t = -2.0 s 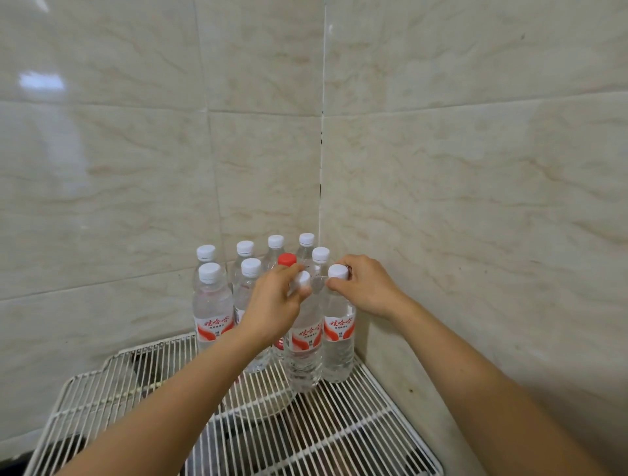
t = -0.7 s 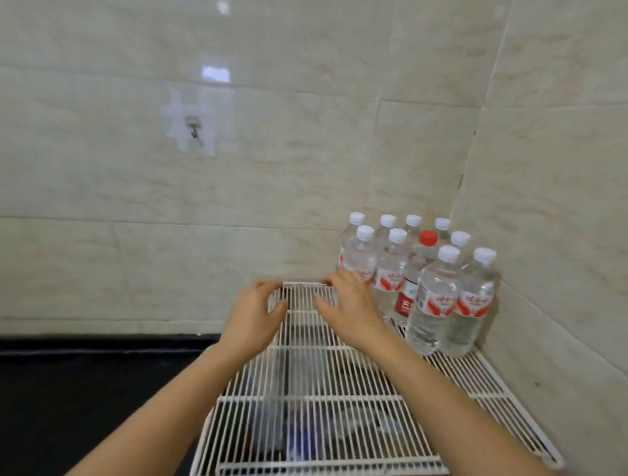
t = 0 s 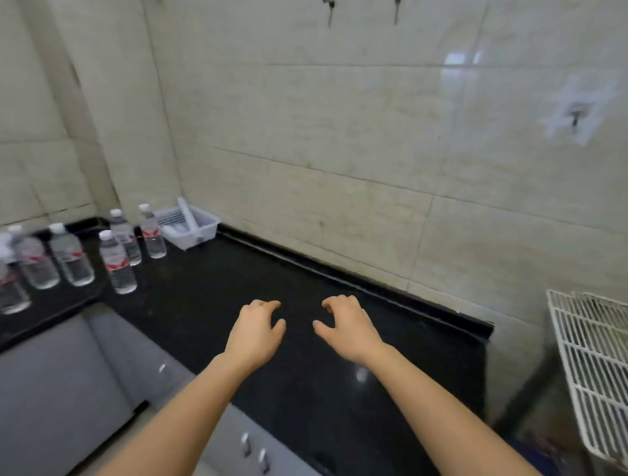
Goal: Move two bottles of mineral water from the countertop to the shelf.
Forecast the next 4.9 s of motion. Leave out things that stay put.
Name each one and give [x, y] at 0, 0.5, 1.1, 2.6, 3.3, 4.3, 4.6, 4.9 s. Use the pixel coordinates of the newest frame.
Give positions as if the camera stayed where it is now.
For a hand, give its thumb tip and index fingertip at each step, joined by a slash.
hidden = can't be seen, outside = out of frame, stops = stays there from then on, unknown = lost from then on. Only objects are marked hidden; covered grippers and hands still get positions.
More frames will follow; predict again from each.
white-capped water bottle: [118, 263] [118, 263] [118, 263] [119, 260] [212, 296] [582, 304] outside outside
white-capped water bottle: [152, 233] [152, 233] [152, 233] [159, 255] [248, 300] outside outside outside
left hand: [282, 315]/[277, 296] [141, 304]/[136, 292] [99, 248]/[91, 236] [112, 239]/[107, 240] [215, 266]/[216, 262] outside/[627, 256] outside outside
right hand: [314, 317]/[322, 300] [176, 302]/[187, 288] [129, 250]/[139, 243] [145, 232]/[151, 230] [238, 271]/[247, 270] outside outside outside

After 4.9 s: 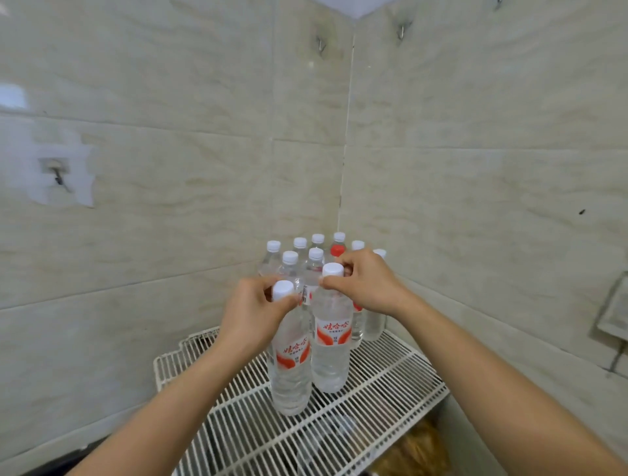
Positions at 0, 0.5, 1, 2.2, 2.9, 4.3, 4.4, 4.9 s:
white-capped water bottle: [289, 349] [309, 317] [305, 315] [301, 308] stops
white-capped water bottle: [332, 330] [340, 306] [338, 303] [333, 317] stops
left hand: [300, 293]/[299, 297] [319, 272]/[313, 277] [316, 271]/[310, 274] [147, 431]/[122, 404] unknown
right hand: [322, 281]/[347, 281] [329, 273]/[349, 270] [329, 271]/[349, 268] [184, 402]/[182, 372] unknown

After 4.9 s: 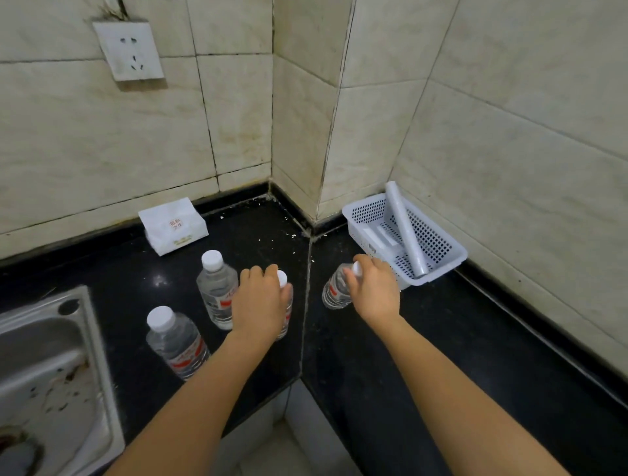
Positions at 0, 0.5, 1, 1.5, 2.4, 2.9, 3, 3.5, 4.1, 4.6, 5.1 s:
white-capped water bottle: [282, 307] [334, 353] outside hidden hidden hidden hidden hidden hidden hidden hidden
white-capped water bottle: [341, 287] [417, 389] outside hidden hidden hidden hidden hidden hidden hidden hidden
left hand: [288, 278]/[274, 260] [356, 342]/[345, 328] outside unknown
right hand: [348, 266]/[356, 258] [439, 368]/[445, 367] outside unknown

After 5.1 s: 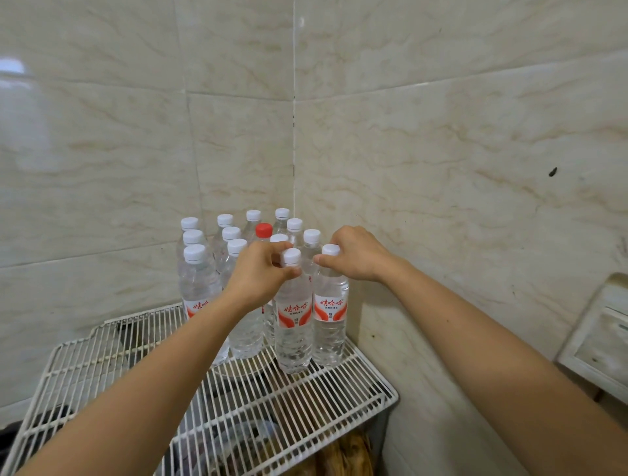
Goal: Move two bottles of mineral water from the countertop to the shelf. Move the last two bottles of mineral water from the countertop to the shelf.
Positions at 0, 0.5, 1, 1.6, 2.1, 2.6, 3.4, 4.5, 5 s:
left hand: [302, 267]/[299, 251] [301, 269]/[293, 242] [247, 296]/[244, 269] unknown
right hand: [316, 258]/[343, 259] [313, 260]/[329, 263] [284, 270]/[289, 259] outside unknown

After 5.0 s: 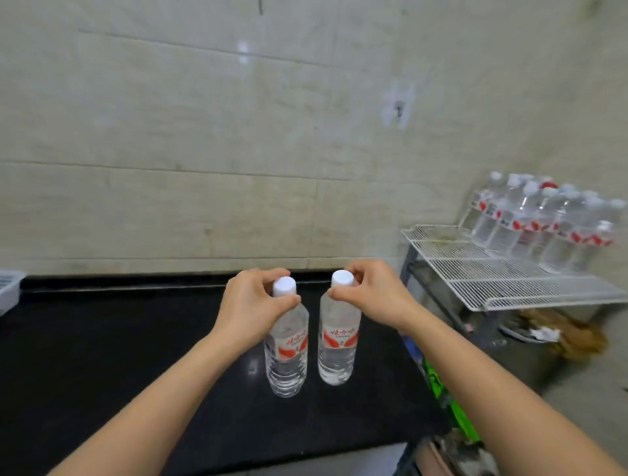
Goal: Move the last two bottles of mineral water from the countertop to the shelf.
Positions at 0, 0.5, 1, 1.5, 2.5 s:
white-capped water bottle: [286, 339] [474, 263] [537, 237] stops
white-capped water bottle: [339, 330] [502, 270] [582, 240] [569, 234] [560, 235]
left hand: [299, 296]/[298, 285] [502, 225]/[526, 211] [573, 203]/[564, 190] [568, 205]/[553, 192] [569, 203]/[557, 188]
right hand: [329, 292]/[342, 294] [515, 225]/[535, 232] [593, 203]/[621, 202] [584, 207]/[610, 203] [573, 203]/[597, 203]

